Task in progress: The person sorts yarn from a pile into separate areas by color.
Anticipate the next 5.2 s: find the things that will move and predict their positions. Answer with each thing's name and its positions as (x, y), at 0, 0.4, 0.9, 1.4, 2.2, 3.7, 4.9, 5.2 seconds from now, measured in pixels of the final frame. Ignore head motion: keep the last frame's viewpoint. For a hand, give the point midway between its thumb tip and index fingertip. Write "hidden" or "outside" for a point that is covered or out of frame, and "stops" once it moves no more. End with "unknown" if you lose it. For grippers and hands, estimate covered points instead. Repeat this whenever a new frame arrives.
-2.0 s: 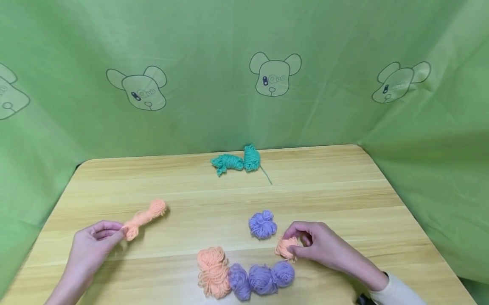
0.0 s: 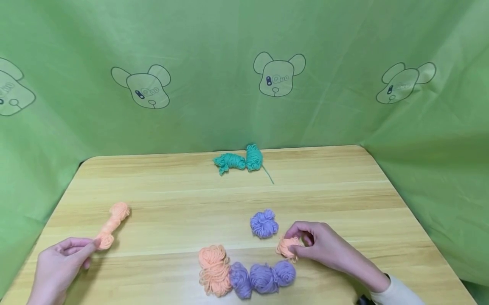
long thin peach yarn skein: (112, 225) (107, 225) (102, 229) (102, 231) stops
left hand: (115, 241) (111, 242) (107, 246) (109, 248) (110, 252) (119, 241) (152, 244) (162, 246)

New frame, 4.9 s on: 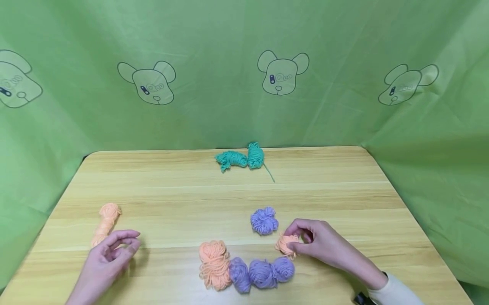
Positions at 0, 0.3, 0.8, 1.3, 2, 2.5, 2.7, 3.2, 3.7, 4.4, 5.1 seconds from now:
small peach yarn ball: (288, 245) (288, 245) (288, 245) (288, 244) (288, 244) (288, 244) (287, 244) (288, 243) (287, 242) (281, 244) (265, 236)
left hand: (153, 238) (163, 240) (181, 247) (197, 250) (211, 253) (220, 252) (223, 252) (227, 256) (226, 257) stops
right hand: (299, 241) (298, 241) (298, 240) (298, 240) (298, 239) (298, 239) (297, 239) (298, 240) (299, 240) (294, 242) (278, 235)

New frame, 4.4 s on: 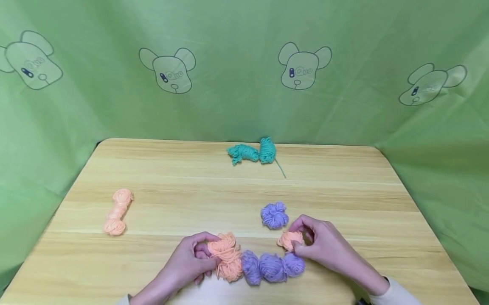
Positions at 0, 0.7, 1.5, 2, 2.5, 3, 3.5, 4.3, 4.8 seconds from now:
small peach yarn ball: (291, 241) (276, 232) (252, 219) (241, 212) (224, 204) (201, 199) (186, 198) (165, 199) (159, 199)
right hand: (304, 240) (289, 231) (264, 216) (253, 210) (237, 201) (214, 196) (199, 196) (178, 196) (172, 195)

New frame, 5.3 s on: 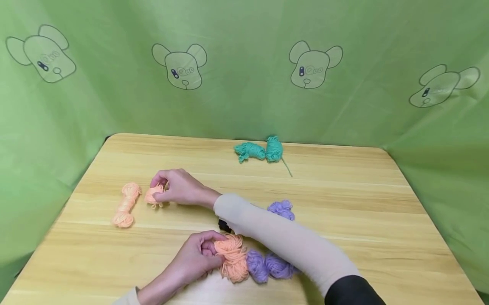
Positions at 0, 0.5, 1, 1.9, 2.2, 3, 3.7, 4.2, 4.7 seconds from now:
right hand: (168, 191) (166, 194) (164, 196) (160, 193) (163, 190) (177, 183) (198, 179) (217, 180) (236, 183)

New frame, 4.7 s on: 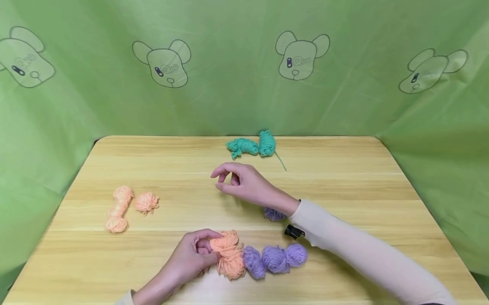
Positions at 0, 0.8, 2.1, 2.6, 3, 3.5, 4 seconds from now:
large peach yarn bundle: (228, 253) (229, 253) (227, 252) (224, 249) (218, 246) (212, 242) (203, 237)
left hand: (235, 246) (234, 245) (233, 244) (230, 242) (222, 240) (216, 235) (208, 232)
right hand: (228, 181) (260, 185) (283, 202) (284, 207) stops

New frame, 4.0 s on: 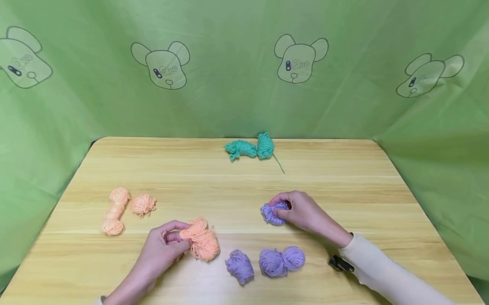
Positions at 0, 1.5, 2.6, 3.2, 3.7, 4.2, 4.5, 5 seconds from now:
large peach yarn bundle: (201, 240) (160, 227) (139, 225) (134, 224) stops
left hand: (205, 234) (165, 229) (144, 226) (137, 226) (135, 223) (127, 218) (131, 221) (154, 226)

